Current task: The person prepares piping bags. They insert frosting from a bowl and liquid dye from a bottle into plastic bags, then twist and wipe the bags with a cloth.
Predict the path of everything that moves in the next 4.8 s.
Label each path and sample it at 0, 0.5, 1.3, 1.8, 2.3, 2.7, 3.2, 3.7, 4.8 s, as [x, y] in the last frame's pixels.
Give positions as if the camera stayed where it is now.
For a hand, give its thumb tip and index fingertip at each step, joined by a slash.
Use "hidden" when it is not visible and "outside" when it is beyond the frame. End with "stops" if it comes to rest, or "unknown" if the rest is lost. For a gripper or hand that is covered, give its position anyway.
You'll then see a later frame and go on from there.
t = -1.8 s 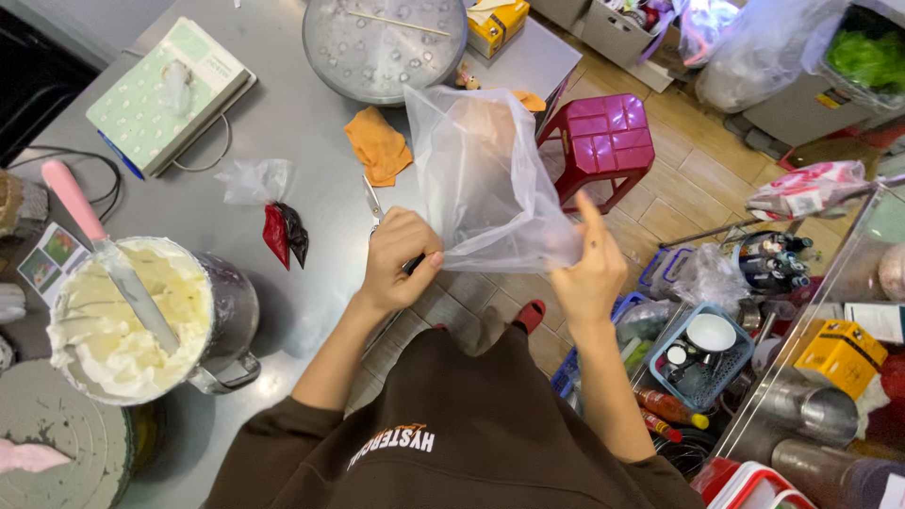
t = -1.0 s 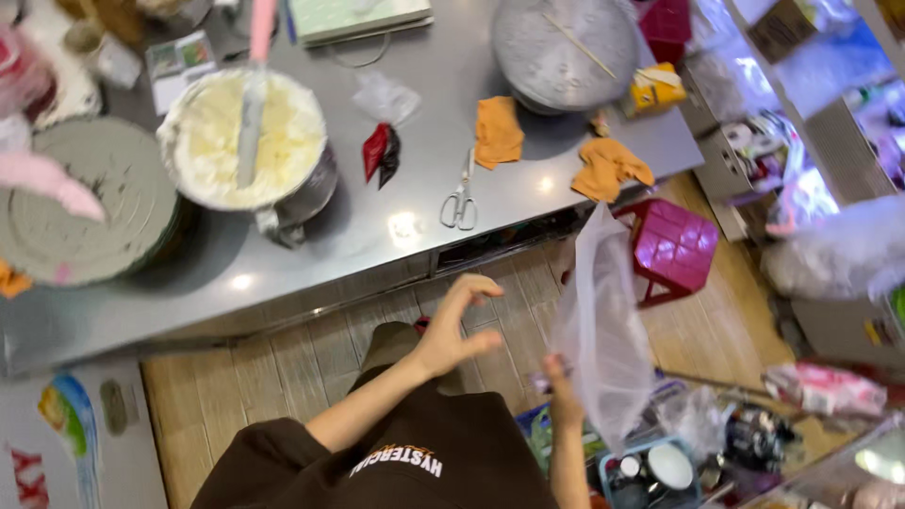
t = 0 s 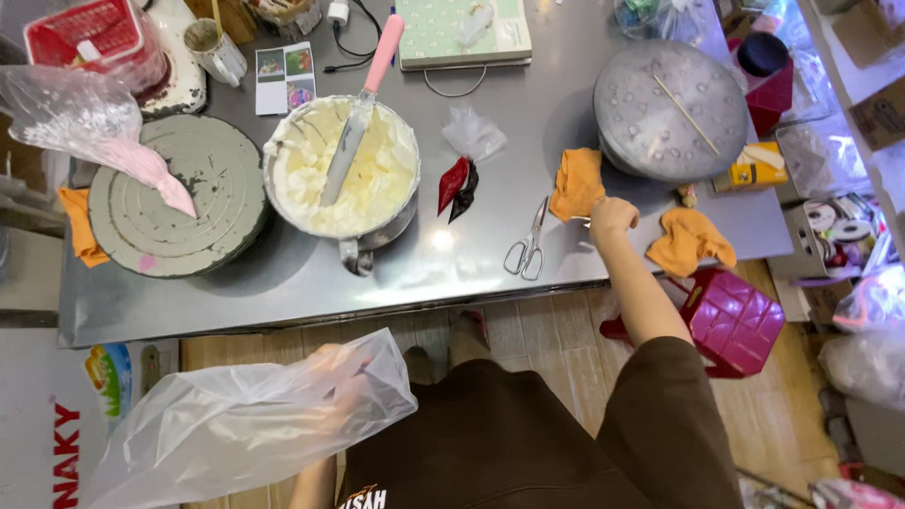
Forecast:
clear piping bag with purple frosting: [254, 421] [345, 337] [382, 295] [388, 290] [360, 326] [349, 329] [386, 325] [352, 322] [501, 161]
orange cloth: [577, 184] [572, 174] [589, 190] [581, 192] [569, 213] [574, 216] [567, 199] [597, 162] [597, 162]
left hand: [365, 375]/[366, 368] [435, 306]/[431, 294] [479, 284]/[470, 266] [491, 281]/[484, 264] [461, 297]/[452, 282] [440, 300]/[442, 288] [454, 294]/[462, 278] [458, 291]/[433, 262] [373, 92]/[368, 94]
right hand: [600, 224]/[602, 218] [590, 185]/[603, 163] [590, 240]/[572, 212] [587, 234]/[587, 227] [599, 214]/[599, 208] [615, 257]/[617, 259] [592, 211]/[596, 210] [531, 267]/[533, 258] [524, 257]/[519, 233]

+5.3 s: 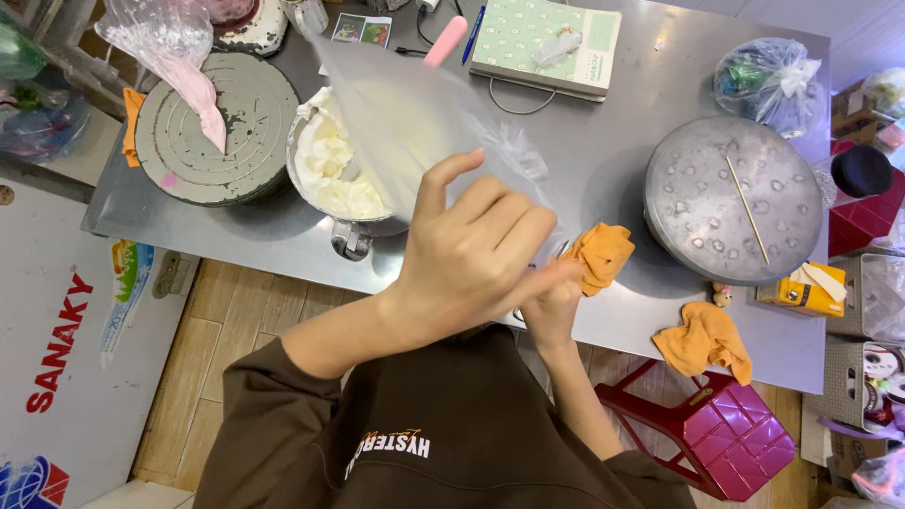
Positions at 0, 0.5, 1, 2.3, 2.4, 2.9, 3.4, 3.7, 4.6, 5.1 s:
clear piping bag with purple frosting: [417, 127] [537, 150] [511, 156] [484, 138] [636, 169] [624, 305] [728, 371] [749, 275] [732, 285] [698, 375]
left hand: [576, 264]/[532, 231] [469, 191]/[465, 190] [492, 201]/[452, 199] [617, 247]/[616, 257] [599, 233]/[576, 207] [613, 295]/[612, 285] [653, 354]/[699, 359] [558, 277]/[560, 255] [569, 302]/[568, 251] [608, 390]/[633, 302]
right hand: [512, 273]/[529, 263] [587, 253]/[608, 245] [572, 259]/[595, 250] [561, 239]/[557, 213] [597, 226]/[576, 205] [496, 246]/[466, 257] [583, 230]/[585, 193] [756, 252]/[685, 276] [694, 299]/[621, 295] [695, 293]/[680, 237]

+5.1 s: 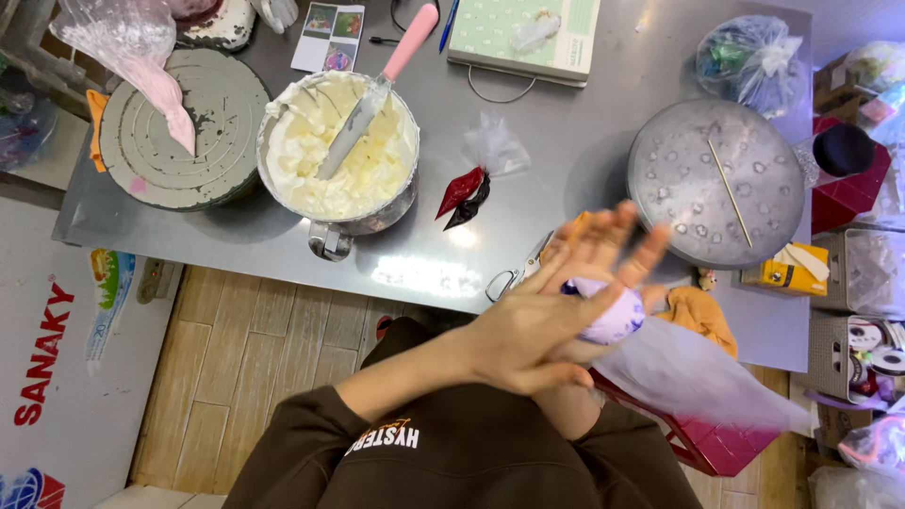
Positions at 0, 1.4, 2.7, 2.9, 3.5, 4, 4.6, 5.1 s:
clear piping bag with purple frosting: [672, 361] [643, 329] [655, 284] [651, 298] [669, 243] [682, 248] [726, 298] [686, 267]
left hand: [585, 379]/[607, 292] [545, 347]/[569, 226] [481, 387]/[545, 255] [487, 424]/[531, 267] [557, 326]/[552, 247] [548, 324]/[496, 311] [492, 302]/[488, 299] [503, 283]/[512, 266]
right hand: [669, 279]/[653, 224] [579, 318]/[565, 265] [535, 327]/[535, 263] [535, 314]/[537, 250] [648, 231]/[623, 160] [679, 232]/[630, 275] [757, 260]/[695, 283] [668, 263]/[630, 267]

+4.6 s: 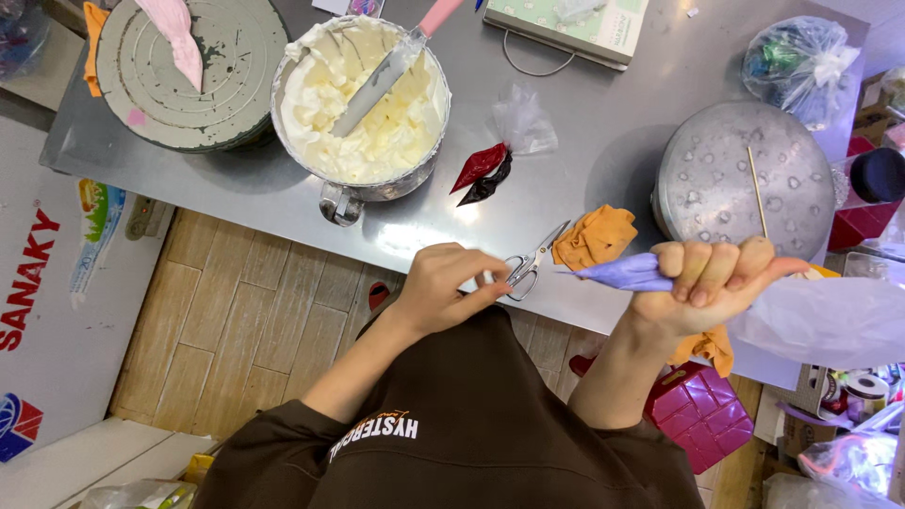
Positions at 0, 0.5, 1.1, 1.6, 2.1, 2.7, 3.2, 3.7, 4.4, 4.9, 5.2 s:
clear piping bag with purple frosting: [764, 304] [738, 271] [584, 192] [654, 257] [718, 278] [685, 252] [680, 259] [664, 294] [720, 263] [706, 299] [652, 272]
left hand: [514, 284]/[509, 279] [526, 264]/[540, 248] [534, 241]/[557, 200] [627, 257]/[628, 247] [595, 229]/[625, 200] [512, 261]/[519, 257] [515, 270]/[513, 269] [540, 267]/[530, 229] [541, 299]/[558, 236] [551, 314]/[563, 225] [543, 282]/[550, 222]
right hand: [805, 267]/[734, 285] [717, 264]/[671, 262] [495, 272]/[493, 263] [456, 326]/[421, 334] [595, 258]/[565, 276] [662, 202]/[608, 242] [646, 208]/[598, 245] [594, 216]/[545, 204] [706, 209]/[636, 257] [681, 259]/[633, 255] [662, 243]/[605, 263]

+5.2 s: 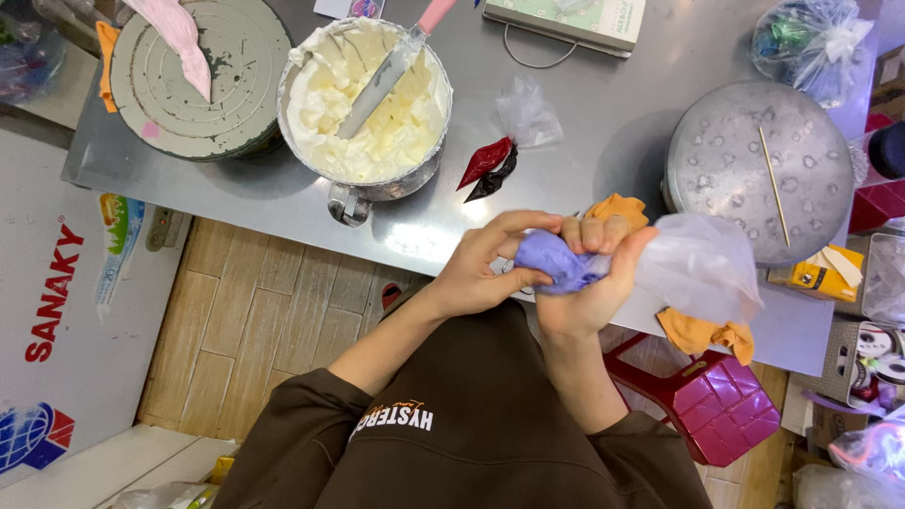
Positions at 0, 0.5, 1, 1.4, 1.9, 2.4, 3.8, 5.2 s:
clear piping bag with purple frosting: [658, 266] [656, 277] [681, 321] [676, 242] [508, 333] [382, 318] [267, 143] [120, 132]
left hand: [548, 279]/[552, 218] [532, 267]/[552, 182] [551, 308]/[551, 212] [558, 335]/[569, 248] [457, 248]/[418, 184] [312, 280]/[273, 225] [183, 88]/[187, 83] [93, 137]/[103, 95]
right hand: [668, 236]/[610, 258] [643, 247]/[591, 222] [641, 294]/[564, 251] [675, 215]/[630, 159] [507, 289]/[459, 253] [345, 286]/[325, 221] [298, 132]/[253, 141] [59, 95]/[88, 103]

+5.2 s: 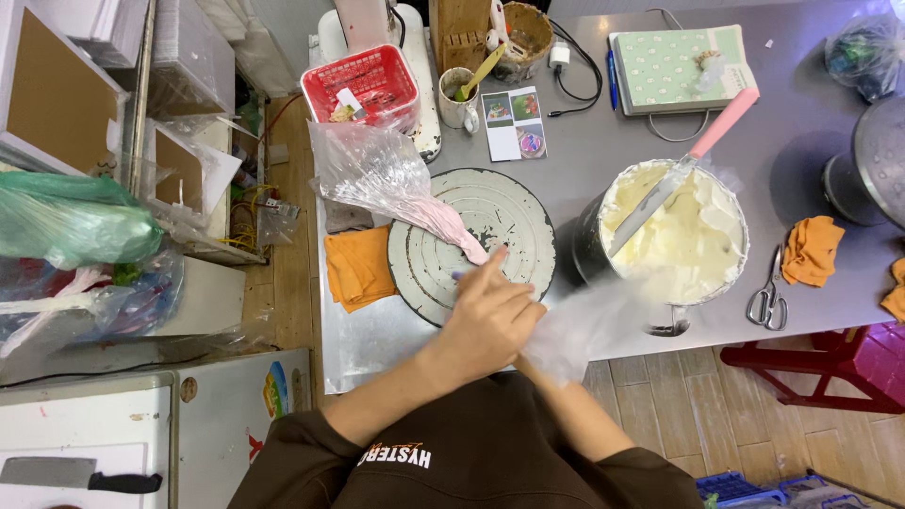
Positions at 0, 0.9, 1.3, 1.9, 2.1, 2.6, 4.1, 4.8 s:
clear piping bag with purple frosting: [573, 322] [770, 348] [773, 351] [715, 353] [699, 421] [725, 405] [608, 405] [720, 490]
left hand: [542, 334]/[550, 295] [561, 352]/[552, 288] [549, 306]/[549, 284] [587, 370]/[609, 313] [582, 335]/[602, 297] [589, 369]/[613, 294] [623, 393]/[626, 372] [773, 446]/[766, 449]
right hand: [484, 306]/[475, 302] [713, 315]/[627, 320] [726, 321]/[650, 337] [647, 318]/[597, 279] [645, 334]/[642, 281] [661, 334]/[633, 272] [616, 398]/[612, 382] [794, 496]/[785, 486]

